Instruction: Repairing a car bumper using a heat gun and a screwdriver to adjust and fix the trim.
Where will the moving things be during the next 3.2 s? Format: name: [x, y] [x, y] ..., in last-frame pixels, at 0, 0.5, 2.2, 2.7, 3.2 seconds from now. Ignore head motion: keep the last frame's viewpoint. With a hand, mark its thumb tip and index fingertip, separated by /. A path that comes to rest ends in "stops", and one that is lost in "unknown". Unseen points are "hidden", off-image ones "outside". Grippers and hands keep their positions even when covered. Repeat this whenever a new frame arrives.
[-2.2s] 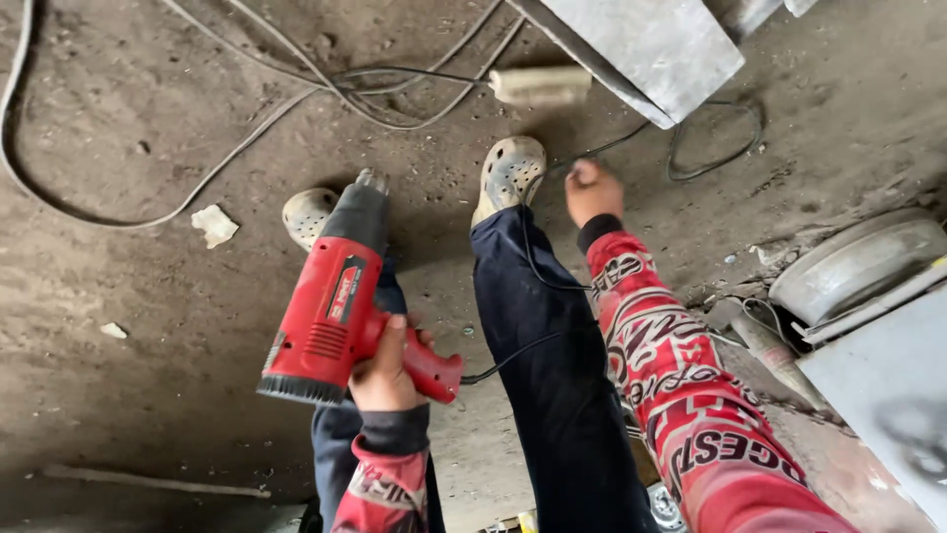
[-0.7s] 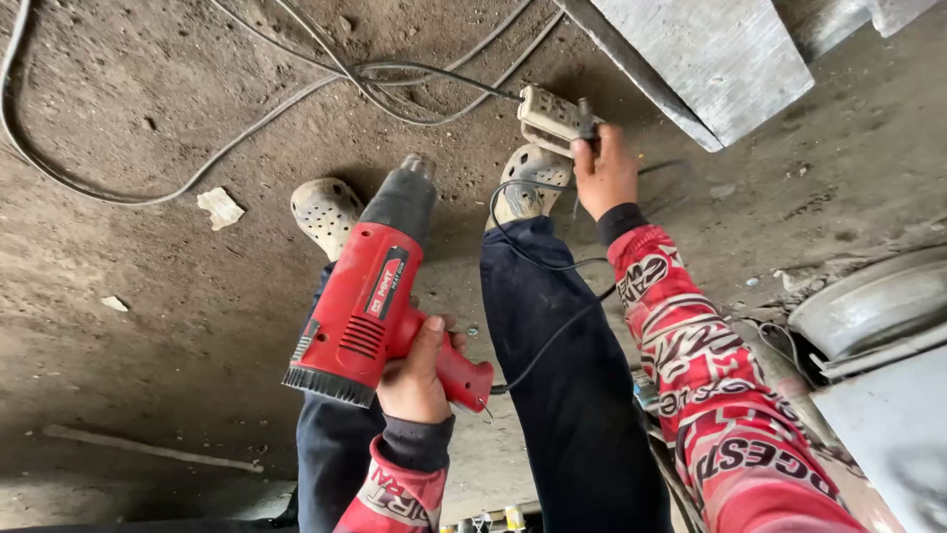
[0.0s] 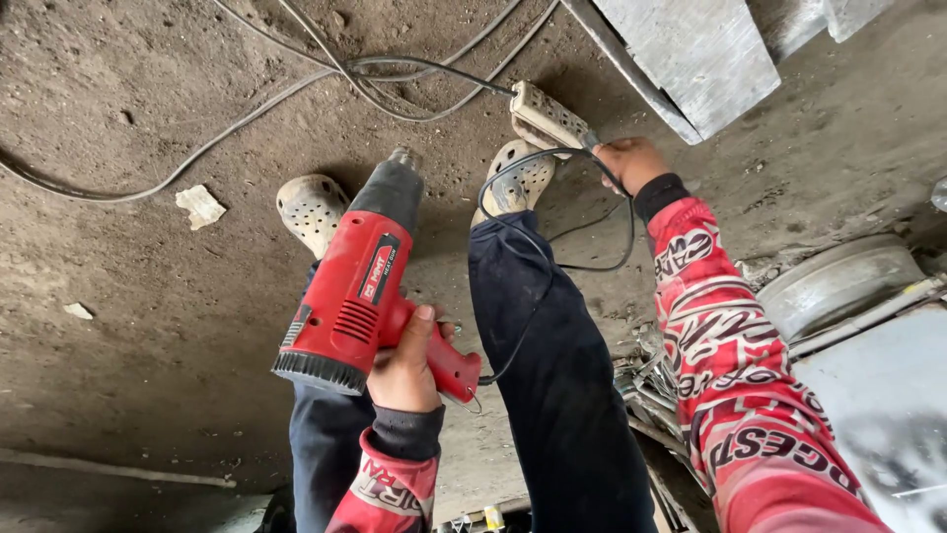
red heat gun: [355, 281] [358, 281] hidden hidden [684, 532]
beige power strip: [550, 118] [535, 125] [607, 247] stops
right hand: [596, 144]/[598, 164] [579, 149]/[579, 162] [527, 447]/[520, 431] outside/[506, 532] outside

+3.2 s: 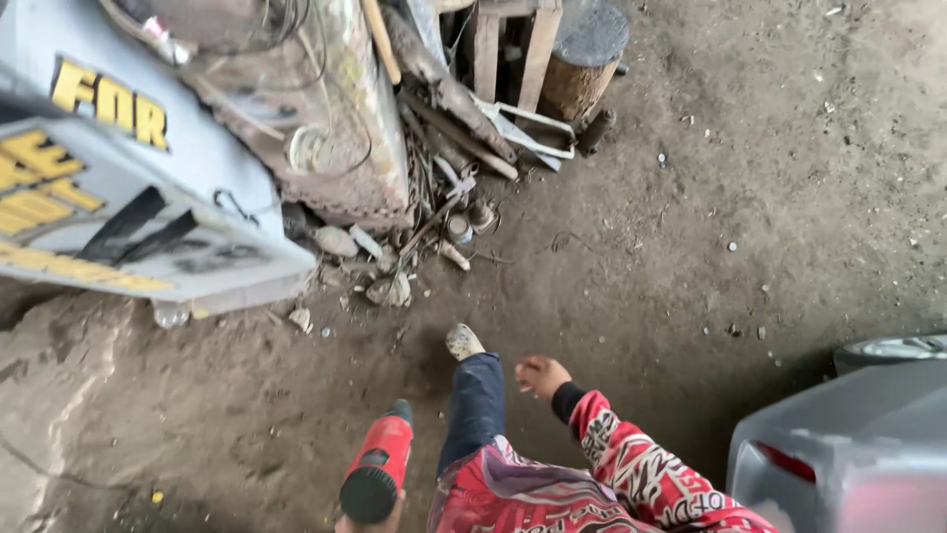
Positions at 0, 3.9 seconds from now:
red heat gun: [382, 459] [509, 339]
left hand: [399, 491]/[383, 478] [523, 293]/[511, 321]
right hand: [519, 367]/[516, 363] [539, 92]/[535, 94]

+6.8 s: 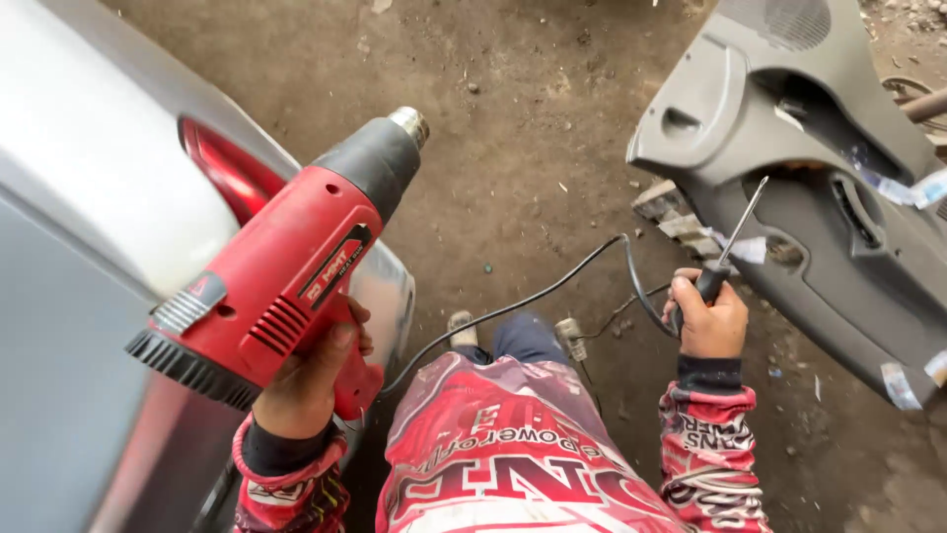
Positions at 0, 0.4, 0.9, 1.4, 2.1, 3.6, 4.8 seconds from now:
red heat gun: [289, 264] outside outside outside outside outside outside
black-handled screwdriver: [718, 266] [628, 80] [551, 103] [439, 83] hidden outside outside
beige power strip: [571, 339] [563, 312] [555, 285] stops
left hand: [343, 334]/[344, 303] [407, 25]/[404, 25] outside outside outside outside outside
right hand: [679, 283]/[679, 280] [605, 97]/[604, 100] [535, 104]/[535, 115] [435, 65]/[429, 74] outside outside outside

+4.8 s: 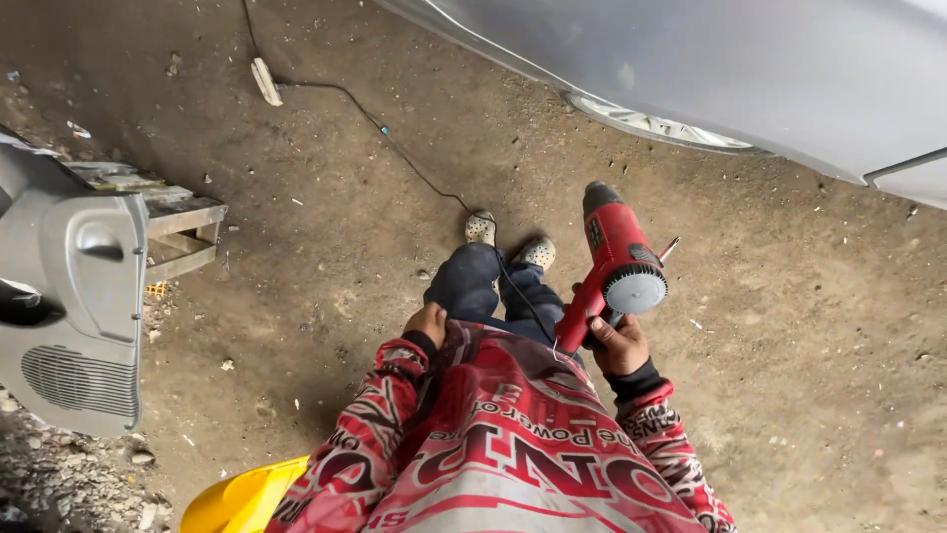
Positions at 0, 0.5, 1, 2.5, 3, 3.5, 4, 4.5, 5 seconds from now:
red heat gun: [618, 249] [601, 228] [557, 220] [543, 197] [540, 185] [542, 183] [539, 169] [548, 178] [544, 167]
black-handled screwdriver: [656, 264] [635, 250] [581, 254] [595, 151] stops
left hand: [445, 309]/[439, 311] [491, 341]/[477, 306] [555, 258]/[562, 240] [533, 230]/[541, 209] [531, 211]/[537, 196] [533, 212]/[537, 199] [529, 202]/[533, 188] [537, 202]/[543, 188] [533, 196]/[536, 182]
right hand: [595, 321]/[598, 285] [577, 300]/[579, 278] [541, 288]/[549, 271] [592, 166]/[602, 139] [594, 165]/[604, 134] [592, 167]/[601, 135] [590, 161]/[602, 132] [591, 165]/[598, 135] [594, 176]/[600, 144]

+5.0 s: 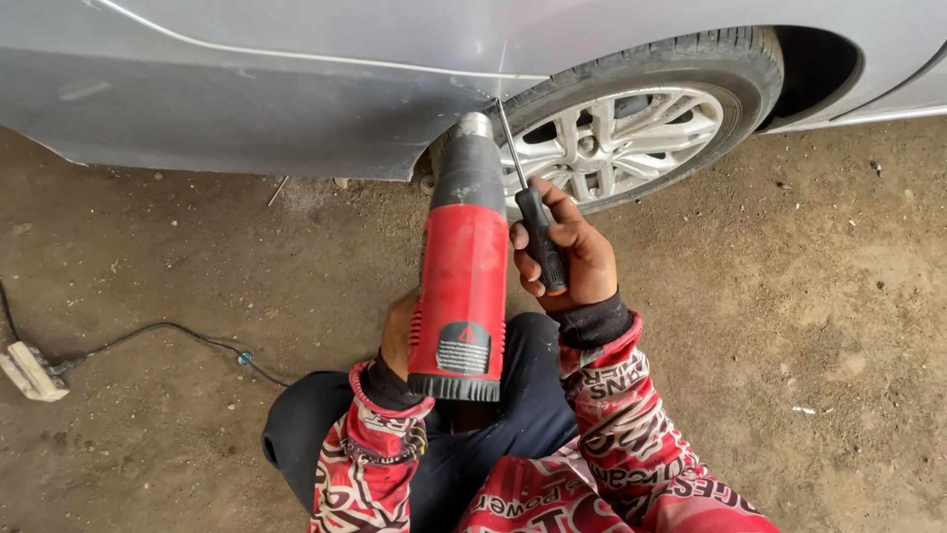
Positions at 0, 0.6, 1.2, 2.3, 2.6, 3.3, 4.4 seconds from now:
red heat gun: [463, 264] [456, 263] [460, 265] [480, 301] [469, 308] [437, 316] [461, 280]
left hand: [472, 323]/[465, 297] [458, 320]/[455, 293] [472, 321]/[469, 289] [476, 370]/[471, 347] [464, 369]/[461, 342] [413, 375]/[412, 328] [458, 340]/[450, 298]
right hand: [557, 227]/[534, 182] [535, 240]/[542, 196] [530, 239]/[535, 198] [567, 213]/[556, 175] [560, 216]/[555, 176] [527, 232]/[547, 189] [560, 237]/[556, 197]

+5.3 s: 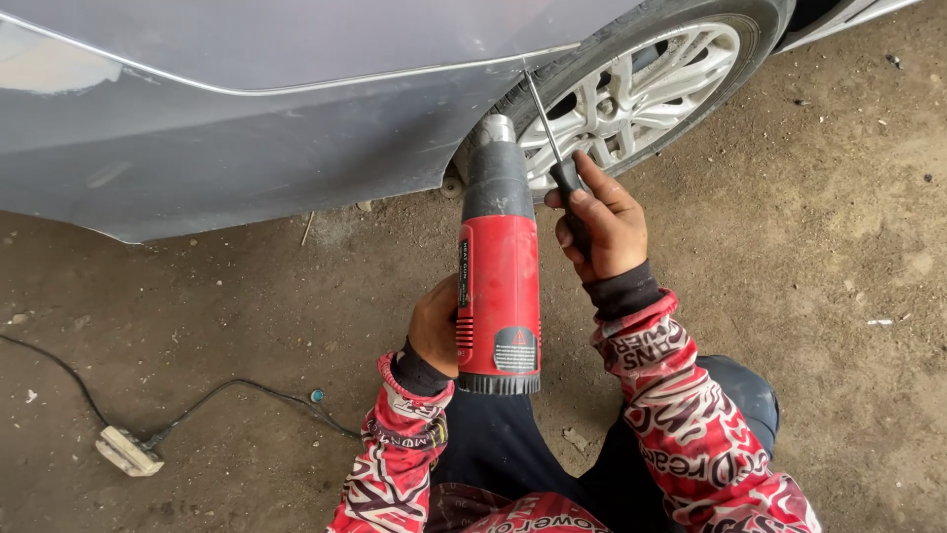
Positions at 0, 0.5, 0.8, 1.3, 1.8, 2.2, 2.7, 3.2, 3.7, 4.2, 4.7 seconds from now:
red heat gun: [499, 264] [529, 241] [550, 228] [544, 239] [538, 255] [520, 249] [512, 250] [511, 242] [511, 243] [512, 239] [499, 244]
black-handled screwdriver: [562, 167] [572, 174] [532, 90] [534, 85] [578, 171] [574, 165] [569, 172] [555, 167] [557, 165] [558, 170] [552, 172]
left hand: [501, 312]/[490, 277] [530, 304]/[520, 269] [547, 297]/[535, 267] [545, 313]/[533, 277] [547, 325]/[532, 290] [524, 313]/[508, 288] [520, 313]/[502, 283] [516, 300]/[504, 270] [517, 310]/[505, 284] [516, 300]/[510, 270] [511, 301]/[505, 263]
right hand: [578, 195]/[576, 154] [576, 195]/[580, 154] [572, 199]/[572, 168] [571, 192]/[575, 154] [585, 201]/[588, 161] [584, 195]/[587, 154] [579, 202]/[583, 159] [562, 200]/[570, 154] [567, 196]/[571, 155] [561, 202]/[569, 157] [555, 207]/[560, 159]

